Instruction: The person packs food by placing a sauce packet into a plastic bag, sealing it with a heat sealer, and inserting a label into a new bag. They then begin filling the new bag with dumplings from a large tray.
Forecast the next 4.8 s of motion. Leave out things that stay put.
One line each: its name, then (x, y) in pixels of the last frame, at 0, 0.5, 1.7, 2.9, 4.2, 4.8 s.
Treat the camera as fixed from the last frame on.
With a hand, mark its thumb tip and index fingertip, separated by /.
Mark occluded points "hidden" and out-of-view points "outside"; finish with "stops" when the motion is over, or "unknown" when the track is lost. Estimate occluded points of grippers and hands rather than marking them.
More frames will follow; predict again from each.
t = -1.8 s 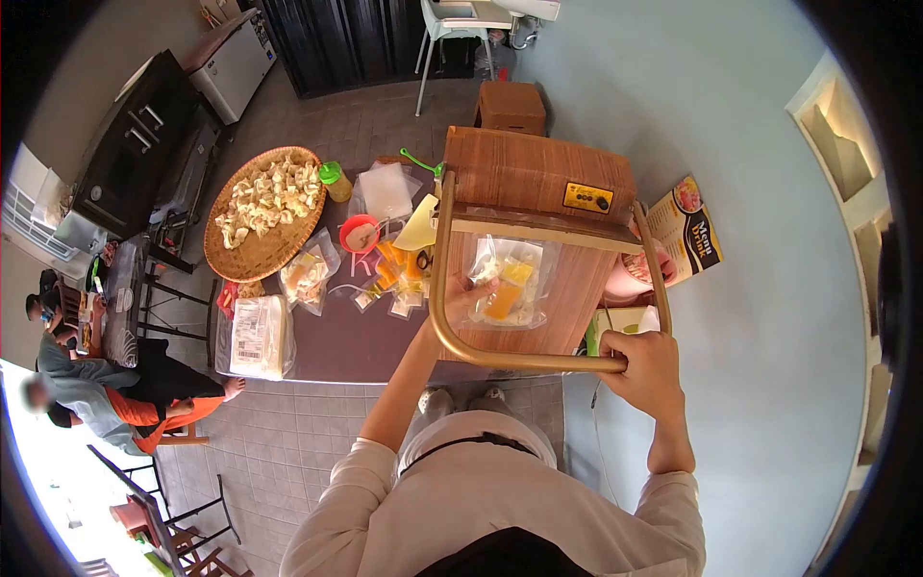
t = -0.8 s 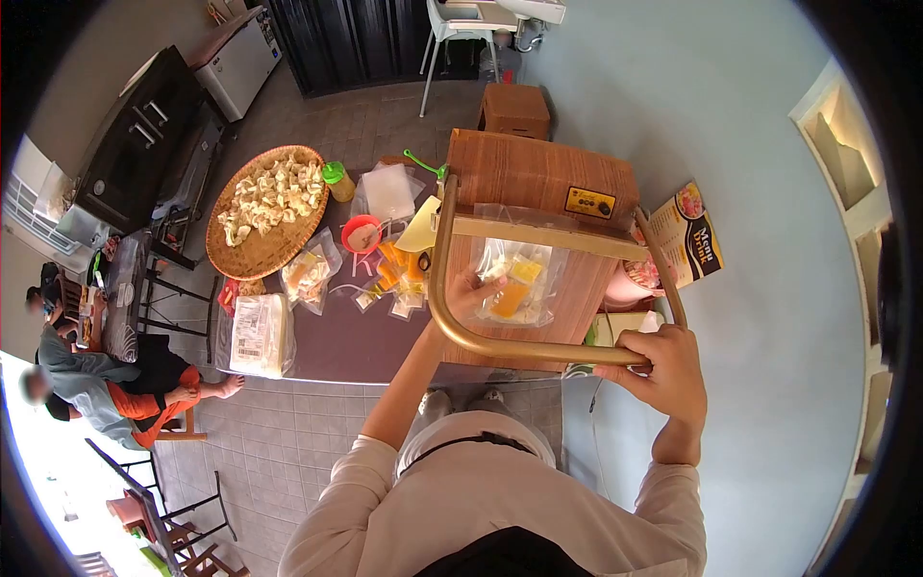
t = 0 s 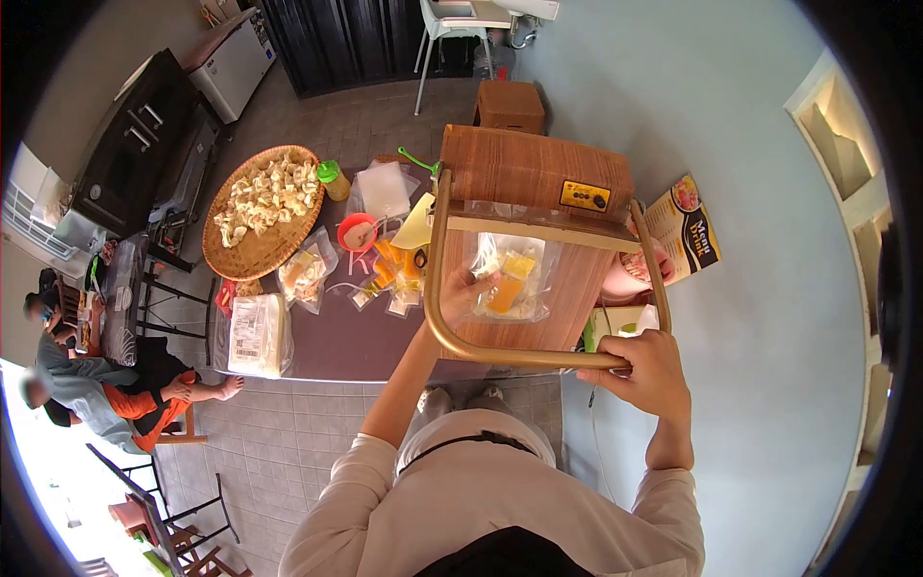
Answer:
heat sealer's gold lever handle: (528, 358) (526, 363) (558, 258) (525, 363) stops
right hand: (583, 375)/(608, 364) (576, 380)/(609, 372) (639, 281)/(665, 267) (578, 382)/(599, 362) (572, 382)/(593, 364) (523, 378)/(547, 368)

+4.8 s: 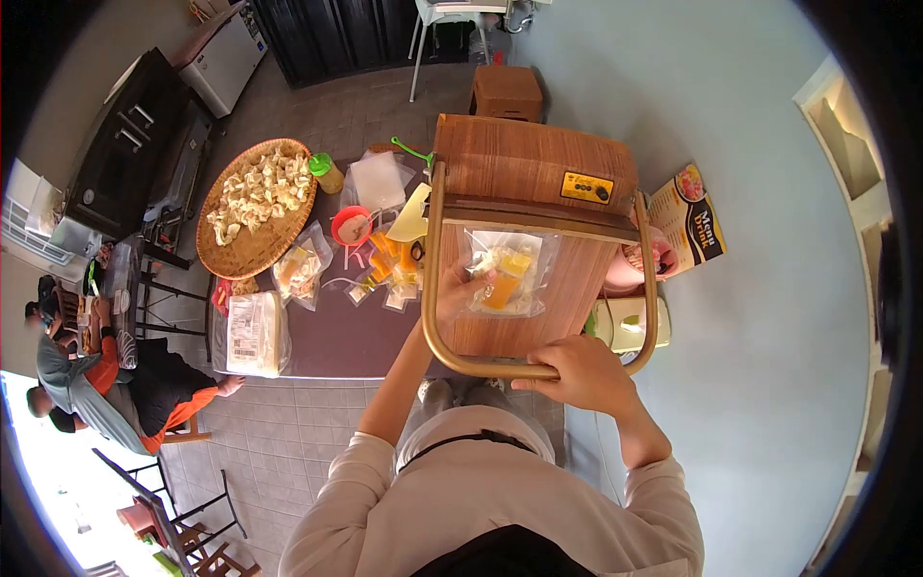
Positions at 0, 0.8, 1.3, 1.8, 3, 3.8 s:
heat sealer's gold lever handle: (519, 371) (520, 372) (517, 372) (519, 372) (568, 81) (578, 127)
left hand: (494, 274)/(495, 257) (481, 278)/(480, 280) (491, 284)/(491, 276) (490, 283)/(493, 276) (506, 296)/(486, 274) (499, 286)/(494, 264)
right hand: (522, 384)/(547, 373) (527, 390)/(553, 378) (526, 391)/(555, 379) (525, 392)/(554, 379) (614, 114)/(634, 90) (619, 160)/(638, 142)

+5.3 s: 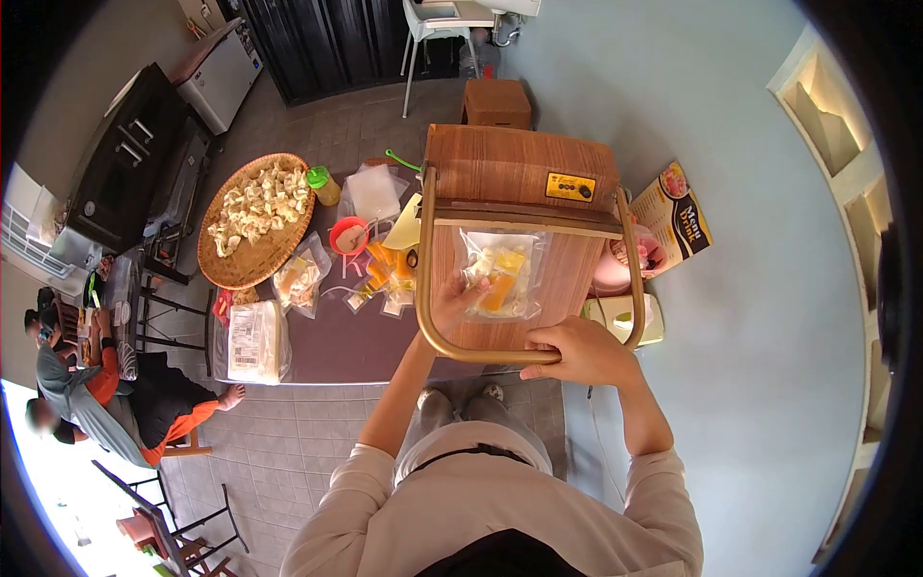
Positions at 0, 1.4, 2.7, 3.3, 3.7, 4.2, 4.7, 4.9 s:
heat sealer's gold lever handle: (513, 356) (512, 359) (524, 329) (549, 80) (548, 84) (503, 353) stops
clear bag of dumplings and sauce: (500, 274) (501, 273) (498, 275) (518, 281) (523, 306) (366, 357) (311, 381) (311, 387)
left hand: (487, 281)/(486, 261) (488, 283)/(488, 270) (485, 290)/(486, 283) (517, 306)/(495, 275) (501, 325)/(490, 299) (350, 385)/(350, 368) (295, 394)/(307, 388) (297, 395)/(308, 401)
right hand: (525, 376)/(542, 352) (530, 369)/(550, 365) (560, 338)/(577, 326) (601, 105)/(617, 89) (604, 110)/(620, 92) (542, 371)/(550, 351) (323, 366)/(331, 346) (326, 359)/(324, 353)

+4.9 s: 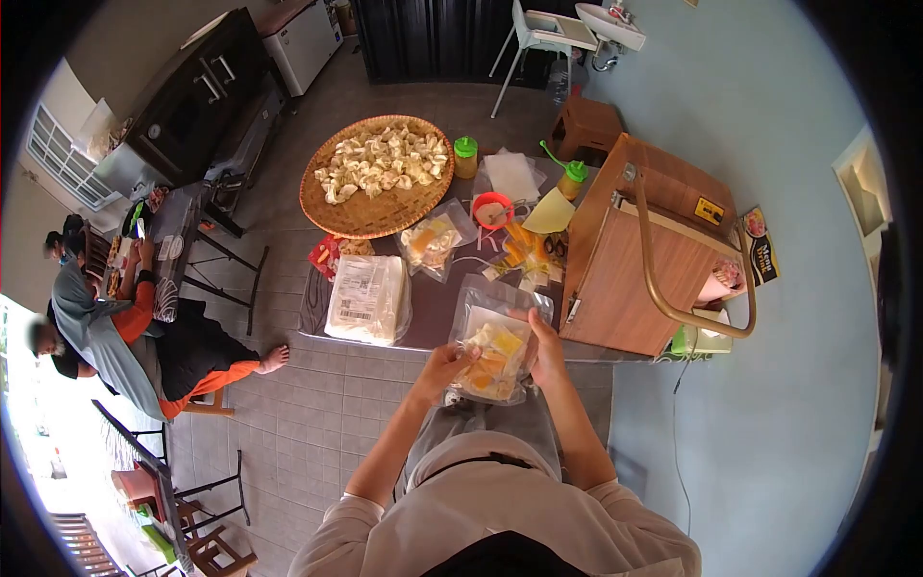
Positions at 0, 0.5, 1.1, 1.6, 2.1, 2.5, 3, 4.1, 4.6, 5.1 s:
clear bag of dumplings and sauce: (496, 342) (513, 296) (481, 287) (429, 229) stops
left hand: (477, 349)/(479, 359) (442, 301)/(462, 300) (435, 273)/(453, 280) (344, 264)/(350, 268) (346, 283)/(334, 271) (358, 286)/(340, 261) (382, 293)/(368, 267) (381, 289)/(367, 266) (380, 290)/(370, 266) (378, 288)/(386, 261)
right hand: (532, 312)/(512, 309) (522, 317)/(515, 305) (485, 297)/(484, 291) (438, 231)/(438, 233) (409, 287)/(430, 274) (399, 294)/(403, 287) (392, 278)/(399, 263) (395, 269)/(399, 270) (395, 280)/(402, 288) (390, 283)/(400, 296)

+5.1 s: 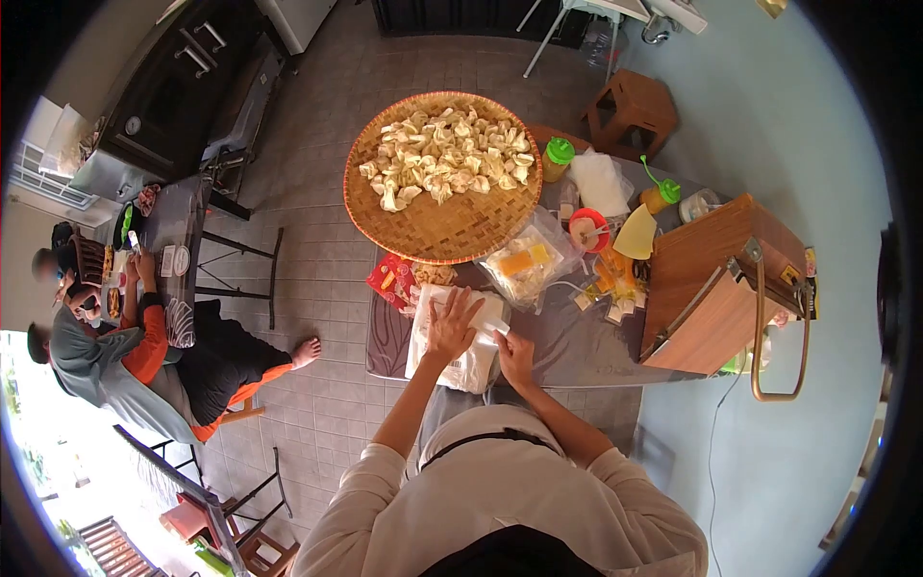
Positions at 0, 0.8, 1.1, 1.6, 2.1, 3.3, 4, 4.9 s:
empty clear plastic bag: (467, 336) (483, 334) (485, 329) (489, 330) (548, 313) (466, 331) (469, 332) (578, 356)
left hand: (472, 329)/(482, 299) (470, 332)/(483, 303) (474, 334)/(484, 303) (472, 339)/(482, 304) (471, 343)/(481, 307) (437, 319)/(442, 315) (438, 317)/(442, 314) (545, 364)/(543, 345)
right hand: (495, 333)/(505, 345) (519, 366)/(519, 367) (511, 346)/(516, 346) (527, 358)/(529, 355) (583, 327)/(584, 326) (497, 330)/(505, 328) (519, 326)/(518, 325) (561, 347)/(554, 338)

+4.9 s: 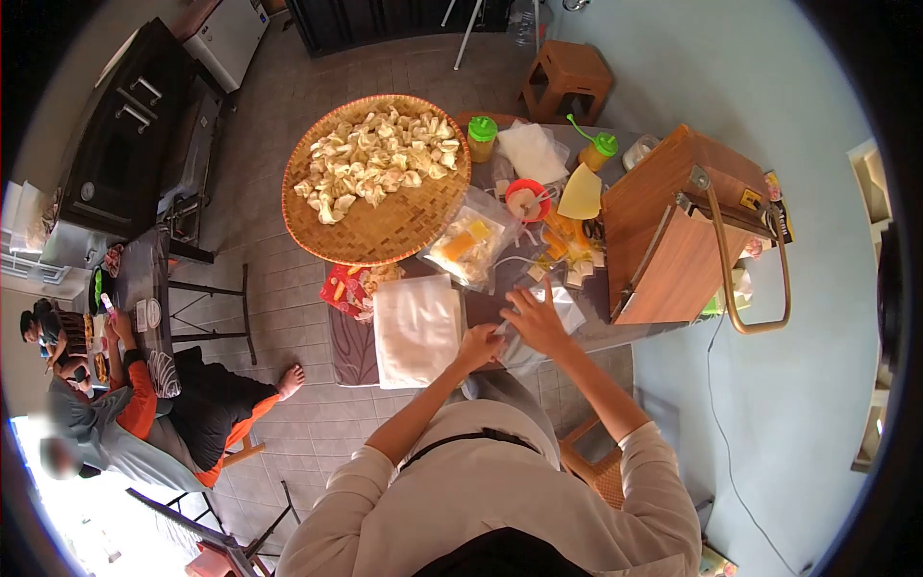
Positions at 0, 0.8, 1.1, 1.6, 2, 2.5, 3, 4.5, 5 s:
empty clear plastic bag: (537, 327) (541, 301) (545, 299) (536, 305) stops
red label sticker with yellow backing: hidden hidden hidden (346, 285) (348, 282) (313, 308) (497, 261) (542, 263) (566, 267)
left hand: (506, 342)/(501, 324) (510, 340)/(500, 325) (511, 350)/(519, 326) (361, 285)/(338, 283) (350, 289)/(331, 282) (300, 328)/(295, 321) (478, 285)/(466, 265) (533, 304)/(520, 266) (533, 302)/(546, 273)
right hand: (517, 321)/(508, 313) (557, 283)/(563, 264) (536, 329)/(537, 303) (539, 331)/(544, 309) (542, 333)/(548, 310) (546, 322)/(555, 299) (529, 282)/(527, 270) (555, 323)/(556, 312) (560, 318)/(557, 312)

